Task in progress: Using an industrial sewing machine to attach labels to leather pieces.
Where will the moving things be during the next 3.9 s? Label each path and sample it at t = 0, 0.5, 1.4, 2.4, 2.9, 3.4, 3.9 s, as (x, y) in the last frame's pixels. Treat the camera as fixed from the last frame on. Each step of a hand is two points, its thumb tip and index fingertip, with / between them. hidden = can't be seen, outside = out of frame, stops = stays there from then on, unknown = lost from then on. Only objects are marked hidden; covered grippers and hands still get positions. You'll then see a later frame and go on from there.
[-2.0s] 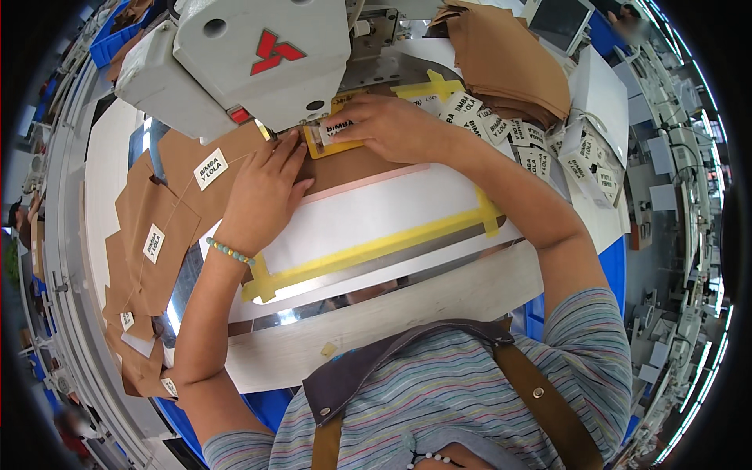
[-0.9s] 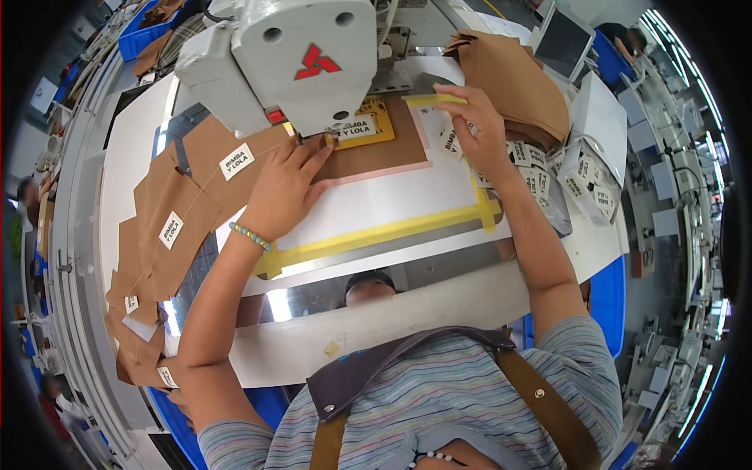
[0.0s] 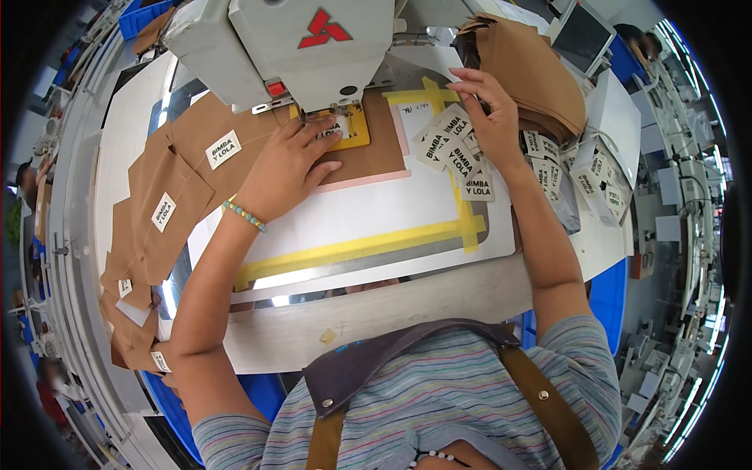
brown leather piece: (355, 159) (354, 145) (335, 139) (229, 167) stops
brown leather piece: hidden hidden hidden hidden (519, 66) (527, 65) (483, 83)
white BIMBA Y LOLA label: (333, 129) (329, 117) (327, 113) (224, 181) (231, 162) stops
left hand: (329, 163)/(333, 135) (327, 154)/(332, 122) (285, 159)/(280, 116) (183, 240)/(185, 224) (218, 229)/(213, 183) (276, 182)/(285, 154) (425, 155)/(431, 140)
right hand: (465, 95)/(449, 87) (463, 97)/(449, 89) (435, 124)/(426, 115) (402, 144)/(411, 144) (517, 94)/(512, 77) (505, 92)/(496, 80) (454, 155)/(450, 149)

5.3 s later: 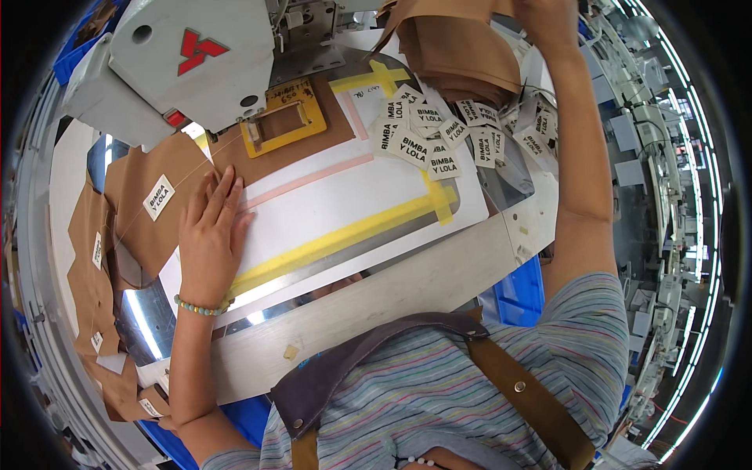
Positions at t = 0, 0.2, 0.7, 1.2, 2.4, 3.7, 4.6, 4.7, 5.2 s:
brown leather piece: (294, 147) (293, 151) (293, 152) (290, 157) (290, 161) (305, 158) (303, 156) (303, 156) (298, 161)
white BIMBA Y LOLA label: hidden hidden hidden hidden (409, 97) (291, 131) (285, 125) stops
left hand: (241, 214)/(237, 179) (243, 216)/(236, 180) (245, 225)/(244, 184) (247, 235)/(247, 199) (238, 234)/(238, 205) (258, 163)/(257, 147) (274, 174)/(268, 137) (274, 173)/(269, 135) (262, 173)/(249, 140)
right hand: outside (534, 12)/(522, 0) (367, 165)/(355, 132) (374, 175)/(366, 135) (420, 103)/(413, 84) (308, 116)/(303, 113) (319, 120)/(310, 117) (320, 122)/(309, 119) (317, 136)/(283, 136)

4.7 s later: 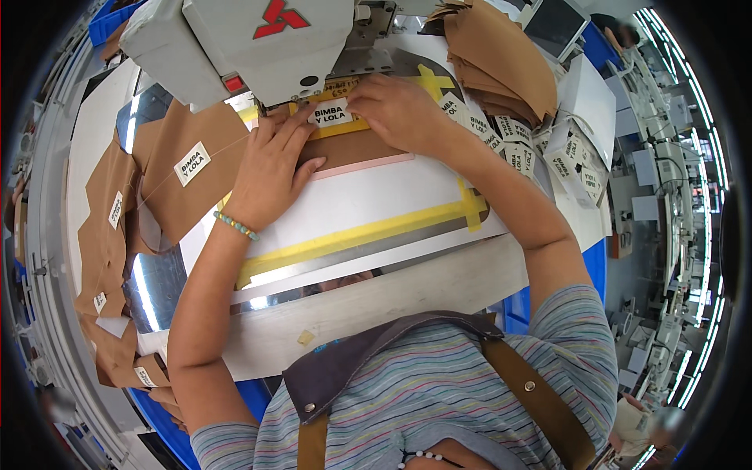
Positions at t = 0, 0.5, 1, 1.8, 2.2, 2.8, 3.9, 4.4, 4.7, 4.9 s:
brown leather piece: (344, 146) (338, 150) (333, 152) (325, 130) (332, 130) (330, 145) (328, 139) (302, 135) (300, 135) (306, 136)
white BIMBA Y LOLA label: (330, 113) (324, 115) (329, 114) (319, 101) (323, 97) (293, 117) (294, 113) (287, 107) (287, 106) (295, 107)
left hand: (313, 158)/(314, 120) (301, 156)/(293, 122) (286, 164)/(285, 125) (274, 163)/(272, 126) (278, 150)/(275, 115) (295, 159)/(301, 125) (293, 147)/(295, 122) (257, 146)/(249, 112) (245, 157)/(241, 119) (257, 156)/(251, 118)
right hand: (364, 116)/(354, 111) (358, 129)/(326, 124) (359, 122)/(324, 124) (344, 102)/(315, 104) (375, 102)/(349, 97) (402, 98)/(377, 85) (406, 95)/(388, 86) (406, 99)/(387, 87) (390, 132)/(375, 121) (383, 135)/(376, 126)

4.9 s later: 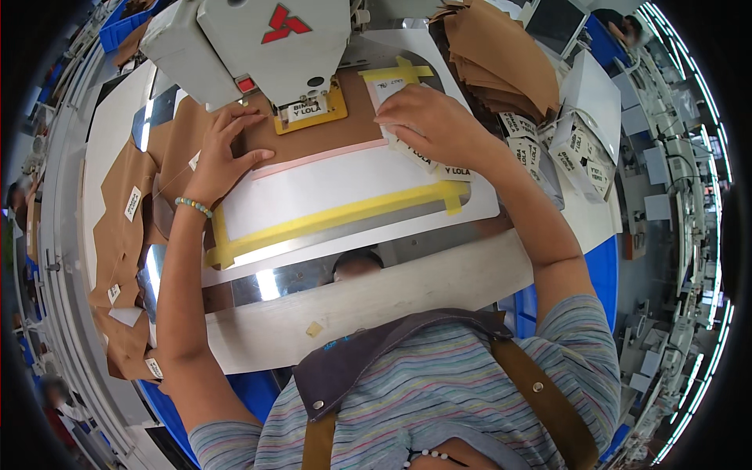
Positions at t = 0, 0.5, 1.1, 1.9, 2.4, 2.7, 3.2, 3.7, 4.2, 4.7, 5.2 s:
brown leather piece: (317, 136) (308, 143) (183, 158) (202, 163) stops
brown leather piece: hidden hidden (495, 48) (498, 51) (471, 67) (472, 60) (452, 71) (356, 131) (346, 133) (344, 138) (341, 140)
white BIMBA Y LOLA label: (305, 108) (326, 114) (189, 170) (197, 160) stops
left hand: (270, 155)/(263, 119) (290, 149)/(283, 144) (167, 204)/(165, 206) (356, 167)/(370, 143) (402, 127)/(414, 111) (419, 139)/(432, 116) (396, 136)/(407, 122) (303, 176)/(310, 161) (297, 190)/(299, 157) (296, 195)/(295, 158) (288, 202)/(288, 164)
right hand: (389, 132)/(383, 124) (358, 155)/(361, 144) (467, 60)/(467, 48) (456, 53)/(460, 51) (433, 138)/(431, 128) (457, 122)/(456, 111) (466, 127)/(458, 120) (420, 140)/(415, 134) (422, 74)/(414, 45) (582, 27)/(581, 19) (408, 160)/(404, 126)

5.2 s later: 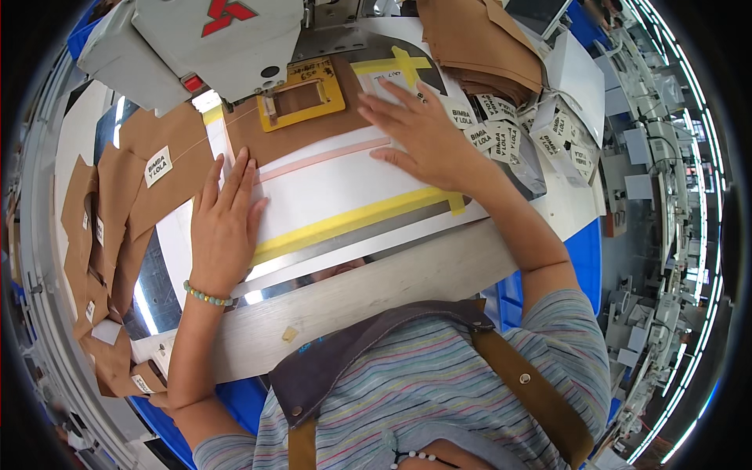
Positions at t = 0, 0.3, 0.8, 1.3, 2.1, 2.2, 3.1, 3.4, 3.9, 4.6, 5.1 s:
white BIMBA Y LOLA label: hidden hidden (458, 115) (458, 115) (458, 115) (458, 115) (460, 109) (366, 85) (300, 104) stops
left hand: (253, 202)/(250, 161) (251, 205)/(250, 166) (258, 208)/(250, 169) (254, 210)/(246, 170) (249, 211)/(245, 169) (248, 212)/(244, 170) (242, 211)/(240, 170) (246, 198)/(249, 162) (285, 159)/(284, 115) (274, 144)/(280, 116) (255, 150)/(254, 119)
right hand: (378, 149)/(373, 112) (381, 174)/(371, 129) (383, 173)/(373, 135) (384, 173)/(379, 136) (374, 182)/(368, 137) (373, 183)/(369, 137) (467, 99)/(472, 94) (377, 73)/(379, 69) (300, 92)/(301, 90) (333, 108)/(323, 105) (322, 115)/(293, 115)

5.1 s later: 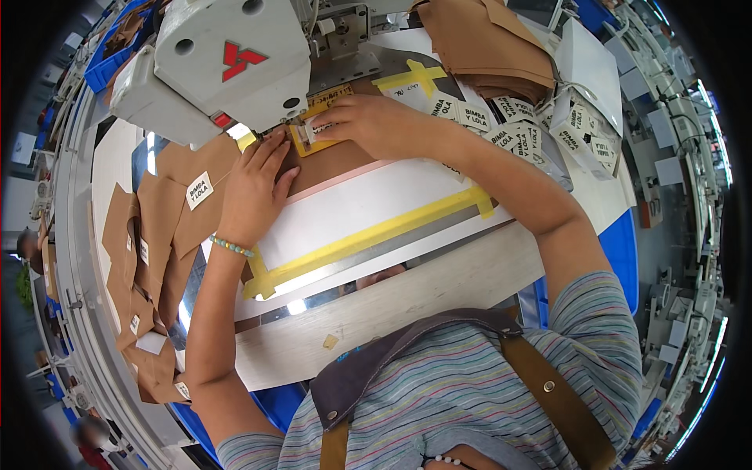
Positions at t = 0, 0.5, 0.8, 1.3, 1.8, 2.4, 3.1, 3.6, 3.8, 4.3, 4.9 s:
brown leather piece: (335, 161) (331, 162) (329, 152) (329, 141) (330, 138) (328, 158) (325, 151) (312, 145) (310, 145) (325, 151) (320, 158)
white BIMBA Y LOLA label: (323, 127) (322, 129) (318, 120) (316, 113) (316, 112) (295, 135) (293, 128) (288, 126) (287, 126) (311, 125) (311, 134)
left hand: (289, 171)/(285, 143) (291, 174)/(286, 144) (286, 175)/(281, 143) (282, 173)/(278, 142) (289, 169)/(286, 139) (298, 171)/(300, 144) (300, 163)/(299, 138) (273, 164)/(258, 137) (265, 171)/(246, 142) (278, 179)/(264, 142) (278, 173)/(272, 169)
right hand: (349, 134)/(322, 136) (345, 132)/(321, 137) (340, 124)/(317, 125) (358, 117)/(336, 116) (446, 63)/(432, 57) (452, 64)/(435, 58) (450, 65)/(434, 60) (449, 68)/(434, 63) (443, 69)/(427, 62) (383, 160)/(372, 144) (372, 164)/(375, 152)

